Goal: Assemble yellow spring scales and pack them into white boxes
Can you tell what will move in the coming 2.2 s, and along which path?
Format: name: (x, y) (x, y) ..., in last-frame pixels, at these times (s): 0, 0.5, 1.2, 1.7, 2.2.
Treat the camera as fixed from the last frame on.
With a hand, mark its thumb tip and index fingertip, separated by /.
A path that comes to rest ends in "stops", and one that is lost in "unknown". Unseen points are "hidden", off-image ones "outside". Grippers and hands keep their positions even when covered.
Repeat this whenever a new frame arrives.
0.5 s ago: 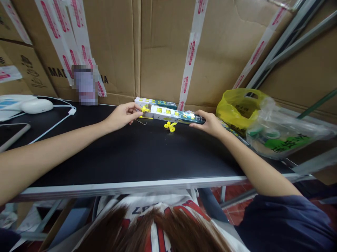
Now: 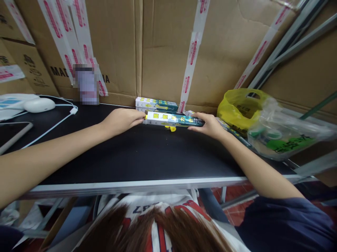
left hand: (142, 120)/(143, 119) (143, 125)/(145, 125) (145, 124)/(142, 125) (144, 111)/(142, 112) (144, 117)/(143, 118)

